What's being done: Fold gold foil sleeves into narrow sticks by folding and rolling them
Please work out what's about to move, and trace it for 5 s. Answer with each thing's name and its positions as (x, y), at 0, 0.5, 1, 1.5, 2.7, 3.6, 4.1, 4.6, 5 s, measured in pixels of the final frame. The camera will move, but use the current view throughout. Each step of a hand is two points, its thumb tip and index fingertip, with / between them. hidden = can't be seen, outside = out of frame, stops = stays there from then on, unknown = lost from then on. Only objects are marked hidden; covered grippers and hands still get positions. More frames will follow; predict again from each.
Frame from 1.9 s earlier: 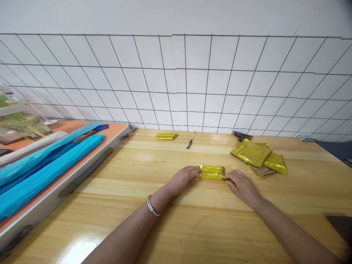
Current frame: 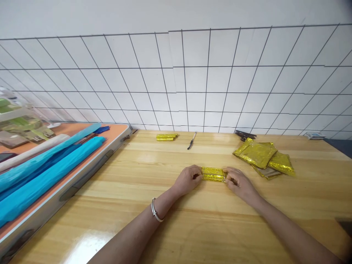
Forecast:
left hand: (202, 176)/(202, 180) (204, 182)/(203, 183) (201, 180)/(200, 182) (201, 178)/(200, 180) (201, 179)/(206, 181) (207, 191)/(212, 185) (204, 188)/(212, 184) stops
right hand: (229, 180)/(230, 184) (228, 184)/(229, 184) (228, 183)/(228, 185) (228, 182)/(229, 185) (228, 182)/(227, 181) (225, 191)/(215, 183) (234, 191)/(225, 184) (231, 184)/(229, 184) (231, 182)/(231, 183)

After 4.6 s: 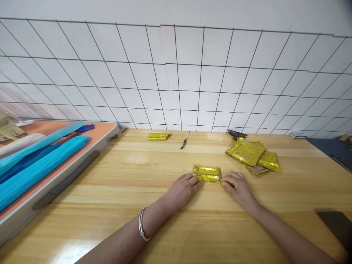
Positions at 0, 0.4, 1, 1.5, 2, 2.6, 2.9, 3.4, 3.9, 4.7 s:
gold foil sleeve: (207, 173) (207, 174) (207, 174) (207, 174) (208, 176) (208, 181) stops
left hand: (196, 189)/(205, 182) (196, 189)/(205, 182) (196, 188)/(205, 183) (198, 185)/(204, 182) (196, 184)/(202, 183) (193, 186)/(195, 188) (193, 189)/(196, 190) (194, 188)/(197, 187) (194, 183)/(195, 183) (194, 178)/(194, 181)
right hand: (224, 183)/(222, 183) (223, 181)/(223, 182) (224, 187)/(214, 183) (228, 188)/(219, 184) (223, 187)/(221, 185) (226, 189)/(222, 191) (225, 191)/(221, 190) (226, 189)/(222, 190) (225, 186)/(223, 188) (223, 179)/(224, 182)

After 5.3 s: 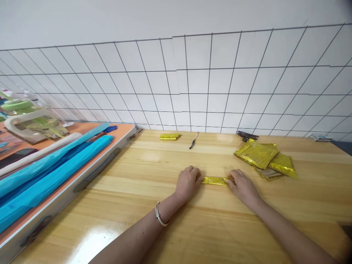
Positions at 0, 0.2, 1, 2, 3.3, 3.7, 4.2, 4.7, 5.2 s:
gold foil sleeve: (215, 181) (215, 181) (214, 179) (216, 177) (218, 191) (218, 192) (219, 195) (217, 187) (214, 177)
left hand: (202, 177)/(200, 177) (202, 179)/(199, 179) (195, 182)/(200, 182) (200, 178)/(203, 173) (214, 194)/(212, 194) (215, 191)/(211, 197) (217, 193)/(213, 200) (208, 188)/(207, 193) (201, 180)/(207, 176)
right hand: (230, 180)/(230, 180) (230, 181)/(229, 180) (230, 181)/(228, 178) (233, 181)/(232, 182) (222, 189)/(220, 193) (221, 185)/(222, 192) (221, 186)/(224, 195) (230, 179)/(230, 185) (233, 181)/(225, 179)

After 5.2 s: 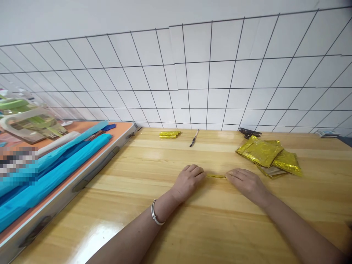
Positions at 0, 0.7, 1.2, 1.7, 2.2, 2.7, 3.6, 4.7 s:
gold foil sleeve: (216, 176) (215, 179) (215, 186) (222, 188) (220, 189) (218, 190) (217, 188) (216, 185)
left hand: (202, 178)/(208, 175) (200, 177)/(200, 177) (198, 182)/(199, 183) (218, 206)/(223, 187) (221, 217)/(223, 188) (213, 219)/(216, 192) (200, 210)/(206, 194) (212, 188)/(209, 187)
right hand: (235, 180)/(226, 178) (233, 179)/(230, 181) (231, 183)/(235, 189) (231, 183)/(234, 188) (219, 203)/(218, 183) (218, 212)/(217, 189) (237, 212)/(230, 193) (218, 189)/(222, 189)

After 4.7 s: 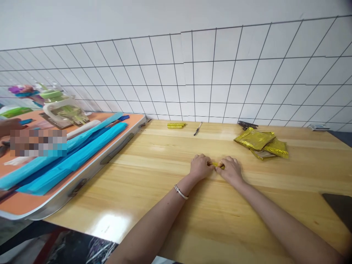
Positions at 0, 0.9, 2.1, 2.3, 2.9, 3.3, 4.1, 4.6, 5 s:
gold foil sleeve: (216, 164) (217, 164) (209, 146) (211, 146) (212, 146) (213, 148) (213, 150) stops
left hand: (212, 166)/(210, 166) (207, 166)/(205, 161) (206, 149)/(206, 147) (205, 148)/(204, 146) (203, 148)/(203, 147) (204, 149)/(204, 148) (205, 151)/(204, 150) (202, 155)/(206, 152) (205, 156)/(207, 155)
right hand: (217, 168)/(220, 168) (228, 168)/(227, 162) (214, 149)/(214, 151) (218, 148)/(217, 150) (222, 149)/(221, 152) (223, 151)/(221, 152) (224, 153)/(222, 151) (224, 155)/(221, 155) (224, 155)/(221, 157)

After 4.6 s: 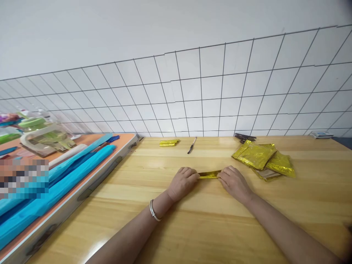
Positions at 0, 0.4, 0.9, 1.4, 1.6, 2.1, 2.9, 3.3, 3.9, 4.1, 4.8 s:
left hand: (196, 179)/(200, 176) (198, 182)/(202, 178) (196, 182)/(199, 182) (194, 179)/(196, 180) (194, 179)/(196, 181) (193, 178)/(194, 178) (193, 179)/(193, 179) (192, 179)/(195, 179) (201, 185)/(207, 183) (204, 191)/(209, 184) (202, 199)/(203, 183)
right hand: (221, 177)/(218, 178) (220, 178)/(218, 180) (220, 180)/(216, 181) (221, 179)/(219, 180) (221, 179)/(221, 182) (220, 177)/(223, 182) (220, 177)/(224, 181) (220, 178)/(224, 181) (221, 178)/(224, 180) (221, 178)/(223, 179) (217, 193)/(211, 181)

